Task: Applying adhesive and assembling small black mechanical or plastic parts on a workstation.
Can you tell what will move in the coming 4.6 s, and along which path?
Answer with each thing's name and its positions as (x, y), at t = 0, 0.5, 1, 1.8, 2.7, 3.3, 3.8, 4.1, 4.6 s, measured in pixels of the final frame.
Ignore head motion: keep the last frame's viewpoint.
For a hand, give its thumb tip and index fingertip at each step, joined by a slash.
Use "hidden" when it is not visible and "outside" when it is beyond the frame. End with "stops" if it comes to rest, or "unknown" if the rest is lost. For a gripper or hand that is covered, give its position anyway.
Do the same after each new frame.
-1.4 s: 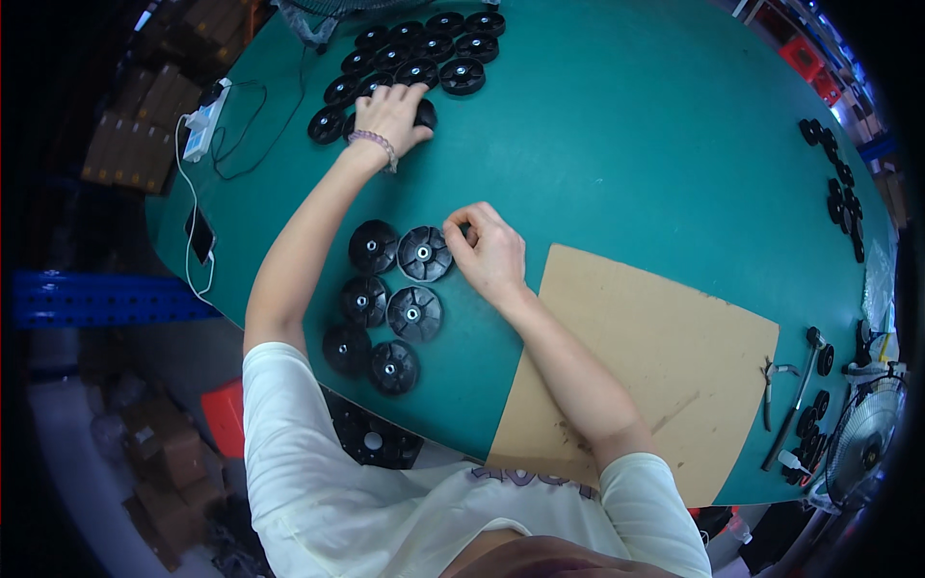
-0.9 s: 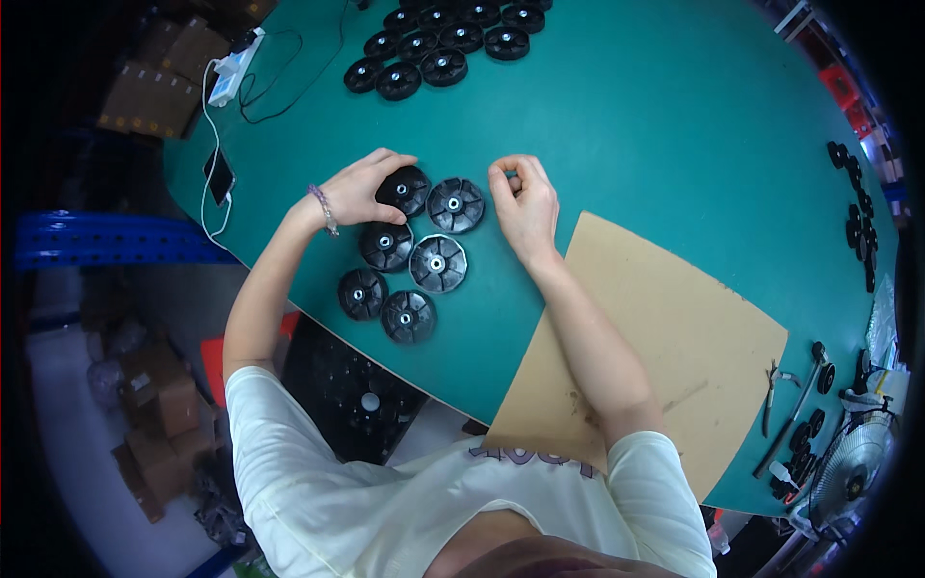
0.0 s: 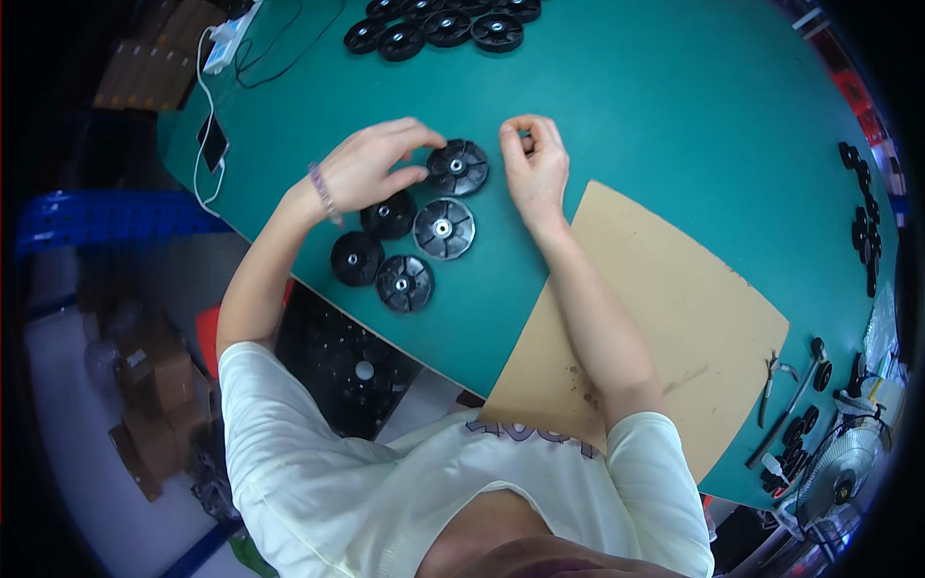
black plastic wheel: (457, 168) (457, 168) (456, 166) (373, 77) stops
black plastic wheel: (387, 214) (398, 196) (393, 178) hidden (338, 71) stops
black plastic wheel: (444, 228) (444, 228) (444, 228) (332, 112) (329, 109) (329, 109) (329, 109) (329, 109) (344, 125)
black plastic wheel: (357, 259) (357, 259) (357, 259) (357, 259) (383, 122) (424, 64) stops
black plastic wheel: (405, 283) (405, 283) (405, 283) (405, 283) (405, 283) (405, 283) (475, 123) (470, 62) (476, 65)
left hand: (422, 168)/(441, 136) (392, 207)/(410, 179) (427, 202)/(445, 182) (335, 83)/(352, 77) (390, 146)/(356, 109) (433, 182)/(408, 114) (490, 149)/(459, 84) (484, 73)/(445, 24) (362, 141)/(317, 113)

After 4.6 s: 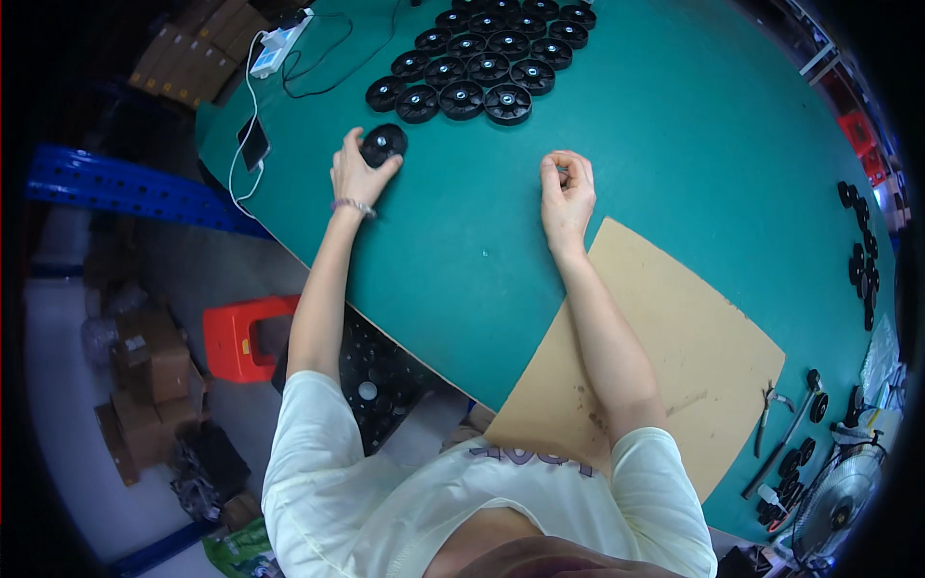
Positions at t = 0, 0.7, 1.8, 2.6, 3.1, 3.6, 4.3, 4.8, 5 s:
black plastic wheel: (383, 144) (457, 141) (458, 134) stops
black oblong device: hidden hidden hidden (790, 518) (790, 518) (790, 518) (788, 490) (744, 438) (731, 443)
left hand: (397, 162)/(357, 130) (465, 165)/(426, 116) (472, 165)/(462, 165) (455, 182)/(448, 198) (456, 183)/(455, 181) (450, 181)/(452, 177) (450, 180)/(446, 179) (464, 188)/(459, 189) (465, 193)/(461, 193)
right hand: (543, 159)/(545, 161) (544, 163)/(545, 164) (599, 256)/(596, 253) (701, 394)/(701, 390) (702, 393)/(700, 390) (699, 393)/(699, 391) (785, 479)/(796, 490) (723, 435)/(749, 430) (712, 440)/(743, 432)

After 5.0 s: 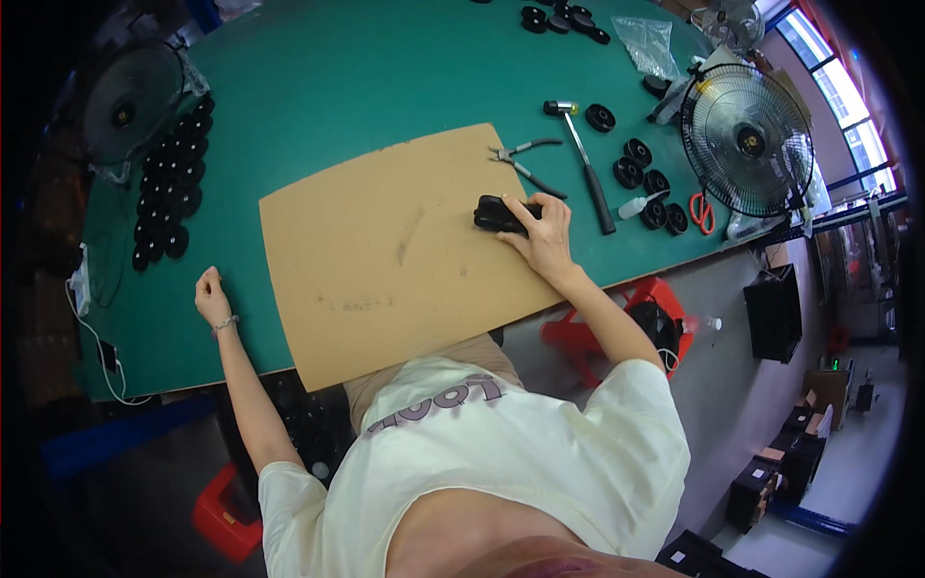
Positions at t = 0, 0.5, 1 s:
black oblong device: (506, 214) (482, 231) (539, 95)
right hand: (507, 234)/(507, 198) (496, 257)/(492, 231) (584, 112)/(560, 94)

